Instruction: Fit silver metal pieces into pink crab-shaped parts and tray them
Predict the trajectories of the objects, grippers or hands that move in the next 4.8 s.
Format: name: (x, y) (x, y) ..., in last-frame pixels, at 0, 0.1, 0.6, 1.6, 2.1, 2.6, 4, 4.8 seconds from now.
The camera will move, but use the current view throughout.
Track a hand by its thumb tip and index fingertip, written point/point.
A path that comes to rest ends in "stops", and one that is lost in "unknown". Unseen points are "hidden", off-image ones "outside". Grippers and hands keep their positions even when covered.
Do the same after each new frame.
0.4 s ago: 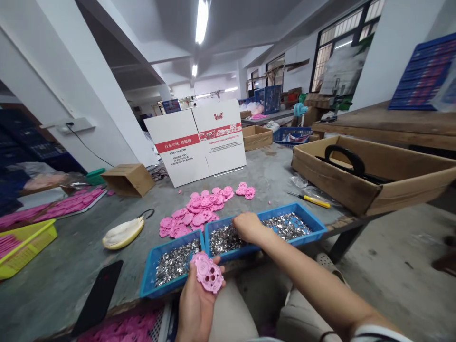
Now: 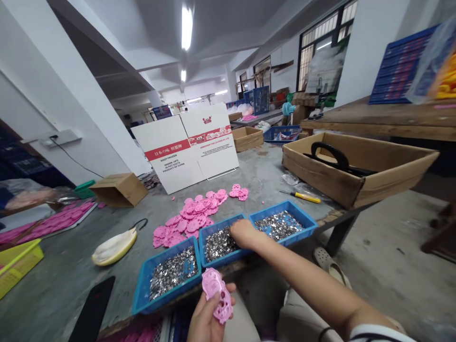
pink crab-shaped plastic part: (217, 294) (218, 293) (230, 296) (230, 296) (202, 273) (203, 274) (201, 255) (203, 260)
left hand: (223, 288)/(220, 272) (224, 288)/(222, 274) (232, 291)/(235, 285) (234, 291)/(236, 282) (221, 271)/(207, 266) (222, 271)/(207, 264) (220, 254)/(208, 252) (217, 255)/(211, 254)
right hand: (235, 236)/(232, 236) (235, 236)/(232, 235) (234, 238)/(230, 237) (233, 235)/(229, 234) (220, 249)/(210, 240) (214, 278)/(208, 265) (215, 258)/(217, 259) (216, 253)/(222, 259)

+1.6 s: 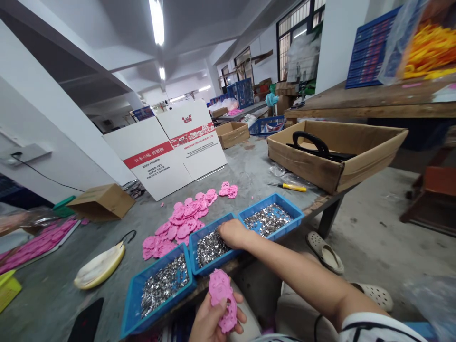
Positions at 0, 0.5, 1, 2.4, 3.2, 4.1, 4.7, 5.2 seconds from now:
pink crab-shaped plastic part: (223, 299) (192, 281) (193, 283) (188, 264) (190, 269) (198, 266) stops
small silver metal piece: hidden hidden (199, 266) (204, 261) (205, 265) (202, 270) (203, 271) (204, 274)
left hand: (226, 294)/(229, 283) (210, 277)/(198, 272) (211, 277)/(198, 270) (208, 260)/(197, 259) (204, 262)/(199, 260) (194, 259)/(202, 253) (195, 263)/(202, 256) (193, 263)/(206, 257)
right hand: (224, 235)/(220, 234) (209, 253)/(199, 245) (205, 284)/(198, 272) (205, 263)/(207, 265) (205, 258)/(211, 263) (196, 267)/(210, 271) (199, 267)/(210, 270) (211, 241)/(211, 239)

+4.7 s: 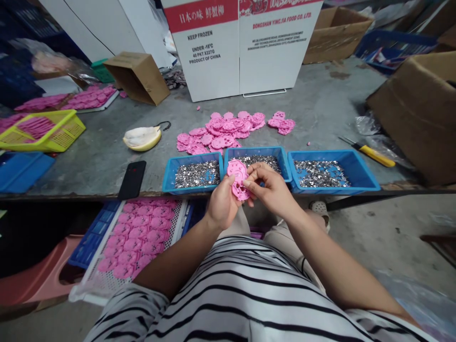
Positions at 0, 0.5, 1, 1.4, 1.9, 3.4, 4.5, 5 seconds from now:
pink crab-shaped plastic part: (239, 180) (239, 179) (232, 182) (233, 182) (233, 173) (225, 174) (166, 178) (166, 178)
small silver metal piece: hidden hidden hidden (259, 160) (246, 170) (235, 174) hidden hidden
left hand: (236, 175)/(245, 172) (234, 174)/(250, 175) (226, 177)/(240, 177) (228, 176)/(240, 177) (230, 171)/(239, 161) (231, 179)/(224, 152) (168, 180)/(165, 163) (168, 180)/(165, 162)
right hand: (242, 180)/(249, 187) (252, 165)/(252, 163) (262, 162)/(260, 161) (260, 159)/(261, 161) (246, 170)/(253, 179) (236, 173)/(242, 183) (212, 172)/(213, 173) (212, 172)/(211, 172)

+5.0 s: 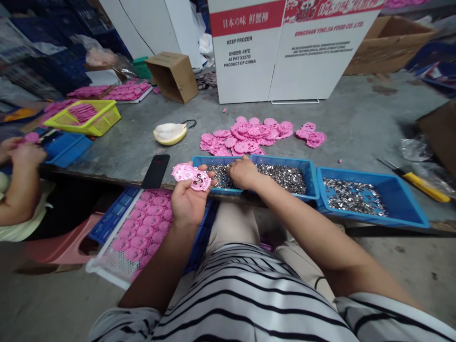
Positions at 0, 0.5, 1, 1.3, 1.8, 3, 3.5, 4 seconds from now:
pink crab-shaped plastic part: (192, 176) (198, 177) (224, 183) (232, 186) (235, 188) (238, 185) stops
small silver metal piece: hidden hidden (241, 177) (248, 188) (249, 192) (247, 188) stops
left hand: (194, 178)/(192, 160) (202, 178)/(199, 161) (235, 184)/(226, 171) (249, 188)/(238, 174) (257, 192)/(241, 177) (245, 192)/(244, 162) stops
right hand: (233, 176)/(231, 175) (232, 172)/(229, 175) (244, 179)/(241, 176) (249, 187)/(250, 188) (252, 192)/(245, 189) (245, 188)/(252, 198) (246, 186)/(251, 198) (243, 190)/(252, 192)

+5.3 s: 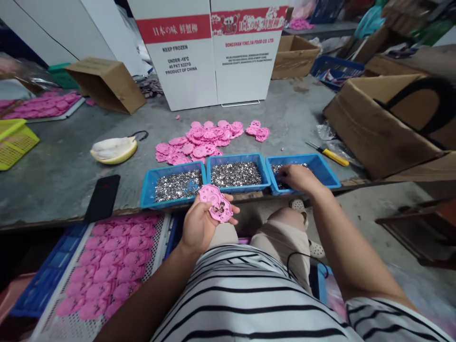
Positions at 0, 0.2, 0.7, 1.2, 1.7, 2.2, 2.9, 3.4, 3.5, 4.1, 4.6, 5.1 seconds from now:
pink crab-shaped plastic part: (216, 202) (219, 203) (221, 198) (216, 197) (210, 193) (213, 195) (211, 195) (210, 194) (210, 194) (205, 193) (208, 192) (219, 198)
small silver metal piece: hidden hidden (263, 178) (229, 204) (230, 199) (228, 197) (228, 197) (226, 197) (227, 198) (222, 197) (223, 194) (226, 195)
left hand: (215, 200)/(217, 188) (222, 200)/(220, 191) (228, 196)/(225, 190) (235, 201)/(222, 192) (230, 197)/(217, 188) (234, 199)/(219, 189) (229, 199)/(219, 190) (229, 196)/(217, 190) (230, 196)/(218, 191) (224, 197)/(214, 190) (229, 198)/(214, 188) (217, 191)/(222, 180)
right hand: (281, 179)/(278, 181) (285, 175)/(279, 176) (259, 175)/(267, 179) (228, 203)/(231, 206) (232, 198)/(231, 196) (229, 197)/(234, 202) (228, 199)/(235, 199) (229, 195)/(229, 203) (228, 196)/(228, 202) (225, 197)/(223, 199) (221, 194)/(228, 199) (225, 193)/(230, 202)

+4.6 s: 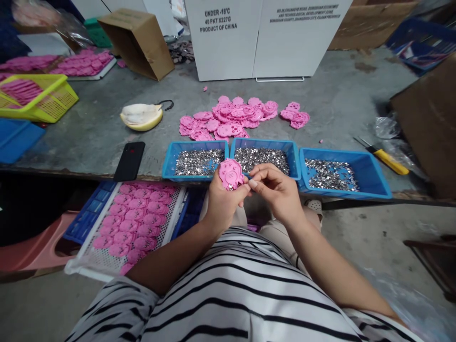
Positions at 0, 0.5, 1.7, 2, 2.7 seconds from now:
pink crab-shaped plastic part: (231, 175) (243, 183) (245, 184) (245, 184) (240, 182)
left hand: (253, 186)/(238, 172) (244, 176)/(249, 165) (243, 179)/(246, 157) (243, 179)/(245, 156) (244, 186)/(244, 168)

